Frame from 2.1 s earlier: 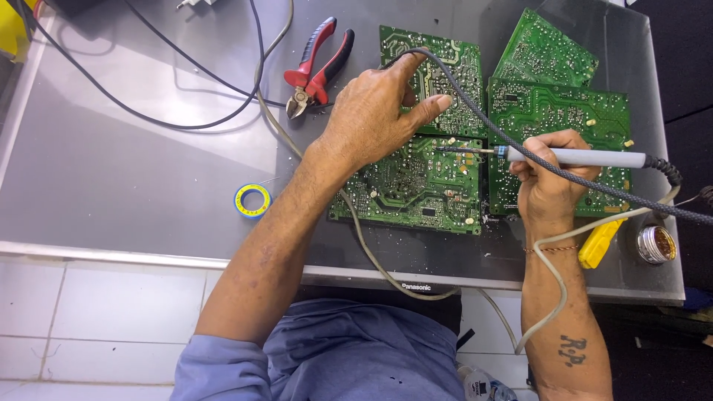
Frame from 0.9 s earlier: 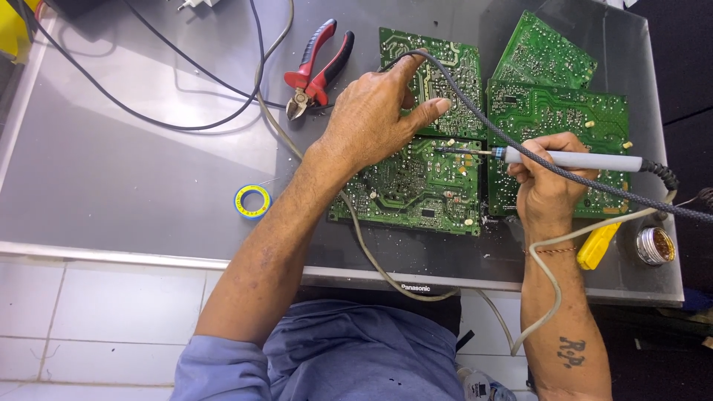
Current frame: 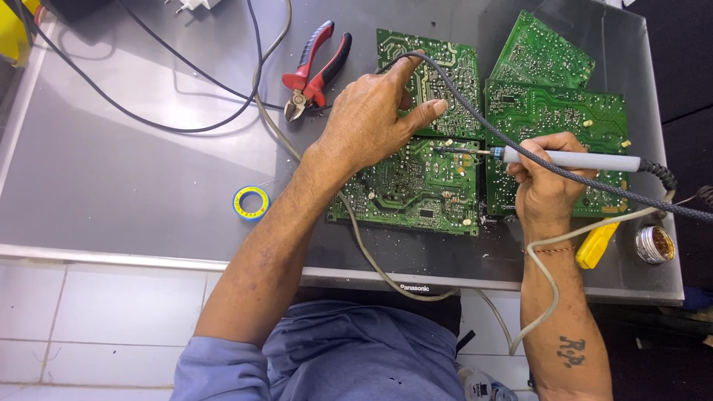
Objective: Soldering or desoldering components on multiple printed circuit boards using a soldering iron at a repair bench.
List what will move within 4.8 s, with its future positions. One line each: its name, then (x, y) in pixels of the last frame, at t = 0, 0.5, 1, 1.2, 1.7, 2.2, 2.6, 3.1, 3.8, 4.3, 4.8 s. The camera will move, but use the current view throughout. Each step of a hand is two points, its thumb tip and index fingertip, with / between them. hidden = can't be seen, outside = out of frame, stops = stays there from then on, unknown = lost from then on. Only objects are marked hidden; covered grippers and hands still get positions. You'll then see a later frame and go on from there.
grey soldering iron: (554, 158) (560, 161) (625, 253) (604, 277) (598, 289) (592, 284) (593, 289) (590, 285) (608, 300) (593, 287) (614, 299)
left hand: (445, 104)/(418, 59) (445, 105)/(418, 59) (444, 112)/(425, 64) (442, 114)/(425, 58) (446, 115)/(432, 58) (445, 115)/(433, 60) (443, 116)/(431, 60) (445, 116)/(428, 60) stops
right hand: (524, 144)/(529, 149) (532, 145)/(537, 151) (611, 237)/(611, 245) (595, 267)/(596, 272) (579, 269)/(583, 273) (572, 262)/(576, 267) (575, 268)/(581, 272) (571, 263)/(576, 268) (586, 277)/(592, 280) (574, 265)/(577, 268) (598, 280)/(603, 282)

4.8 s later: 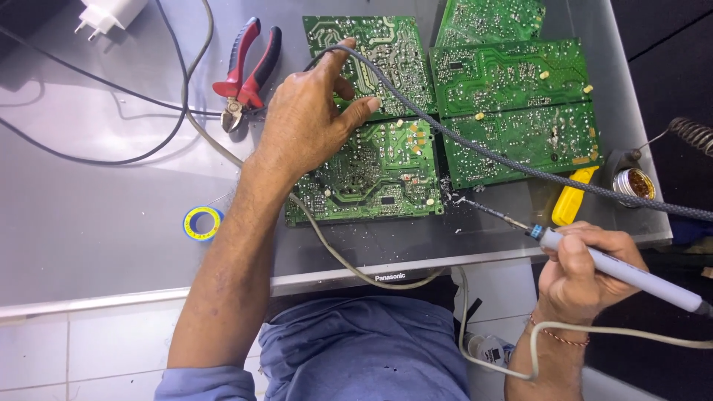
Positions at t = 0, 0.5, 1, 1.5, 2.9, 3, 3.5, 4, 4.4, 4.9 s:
grey soldering iron: (588, 254) (565, 241) (584, 255) (565, 242) (523, 119) (522, 119) (504, 122) stops
right hand: (570, 238)/(576, 239) (542, 221)/(549, 224) (559, 237)/(567, 237) (543, 224)/(549, 226) (499, 106)/(503, 111) (495, 105)/(499, 110) (476, 108)/(482, 114) stops

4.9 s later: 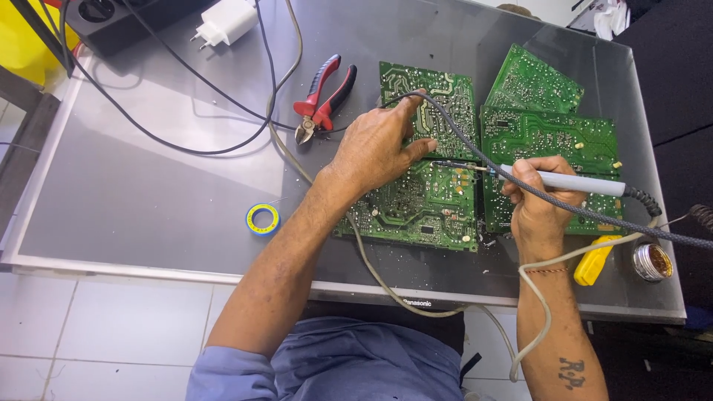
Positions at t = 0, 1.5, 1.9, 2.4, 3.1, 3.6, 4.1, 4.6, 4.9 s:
grey soldering iron: (543, 178) (540, 180) (544, 181) (541, 181) (552, 183) (568, 194) (553, 191) stops
right hand: (520, 161)/(523, 168) (518, 164)/(523, 169) (521, 164)/(525, 170) (519, 164)/(522, 169) (529, 166)/(532, 172) (545, 178)/(546, 183) (530, 172)/(532, 178) stops

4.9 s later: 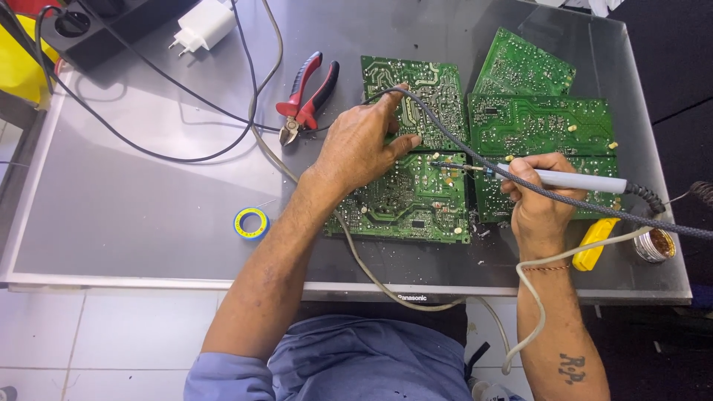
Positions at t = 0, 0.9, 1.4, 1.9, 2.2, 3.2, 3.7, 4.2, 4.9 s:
grey soldering iron: (541, 177) (539, 169) (538, 168) (541, 169) (538, 169) (538, 169) (560, 176) (612, 290) (591, 294)
left hand: (418, 140)/(402, 90) (409, 147)/(404, 90) (399, 150)/(404, 93) (400, 150)/(403, 93) (400, 149)/(404, 91) (402, 149)/(404, 90) (406, 148)/(405, 89) (410, 150)/(406, 84) (416, 149)/(406, 113)
right hand: (519, 159)/(521, 165) (517, 152)/(518, 159) (517, 151)/(519, 159) (519, 152)/(521, 159) (517, 152)/(519, 158) (518, 151)/(519, 160) (542, 163)/(548, 170) (596, 271)/(599, 281) (565, 267)/(570, 273)

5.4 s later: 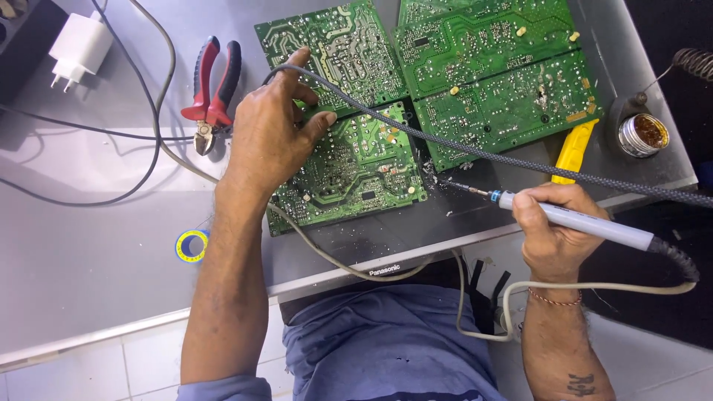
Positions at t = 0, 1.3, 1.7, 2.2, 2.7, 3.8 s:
grey soldering iron: (555, 214) (480, 98) (487, 96) (484, 96) (478, 95) (478, 98)
left hand: (334, 118)/(311, 103) (304, 97)/(293, 46) (305, 99)/(292, 46) (307, 100)/(293, 46) (307, 101)/(293, 47) (313, 107)/(295, 48)
right hand: (524, 193)/(529, 196) (455, 88)/(461, 95) (461, 85)/(468, 93) (455, 87)/(462, 93) (447, 85)/(453, 91) (450, 90)/(454, 95)

